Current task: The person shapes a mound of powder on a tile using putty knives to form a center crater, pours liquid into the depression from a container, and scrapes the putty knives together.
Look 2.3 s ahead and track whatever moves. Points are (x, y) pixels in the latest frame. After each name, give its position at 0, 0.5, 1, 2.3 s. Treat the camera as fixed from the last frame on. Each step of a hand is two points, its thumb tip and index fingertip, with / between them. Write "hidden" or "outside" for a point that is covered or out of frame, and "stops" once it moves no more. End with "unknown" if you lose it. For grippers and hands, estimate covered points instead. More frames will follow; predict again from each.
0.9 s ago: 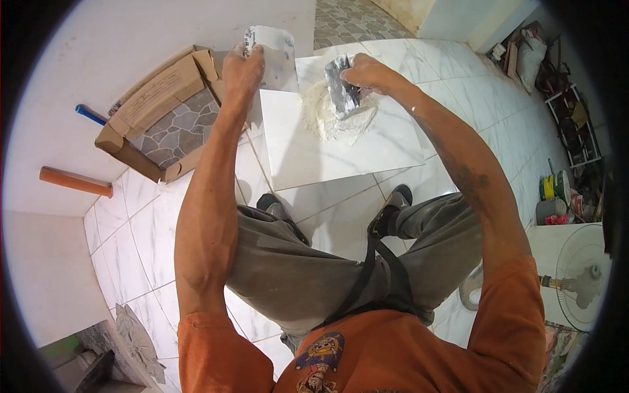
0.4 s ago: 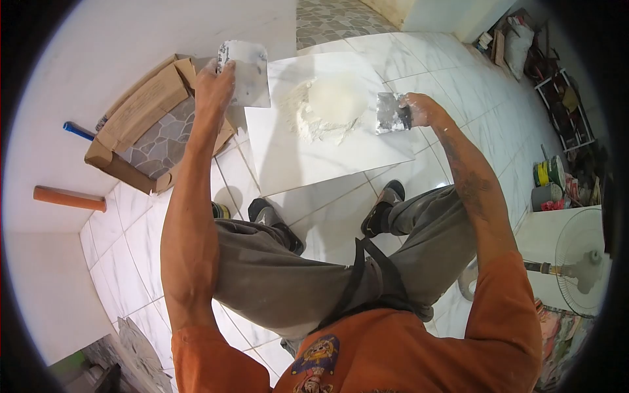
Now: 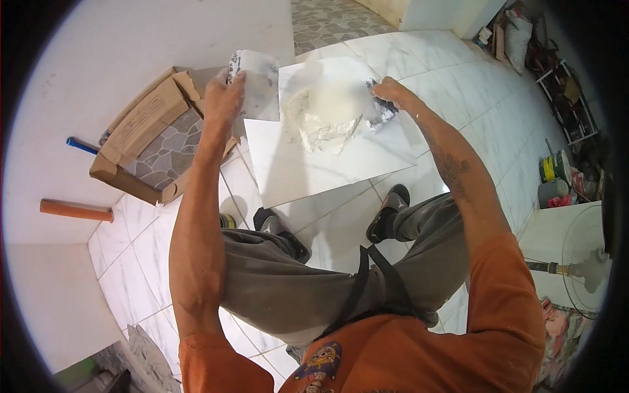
wide light gray putty knife: (257, 84) (265, 87) (319, 95) (277, 83)
dark plaster-stained putty knife: (377, 106) (363, 98) (344, 110) (337, 156)
left hand: (242, 72)/(243, 72) (252, 75)/(249, 75) (310, 88)/(303, 85) (271, 71)/(258, 64)
right hand: (372, 92)/(374, 94) (356, 84)/(361, 81) (338, 89)/(340, 91) (350, 156)/(348, 153)

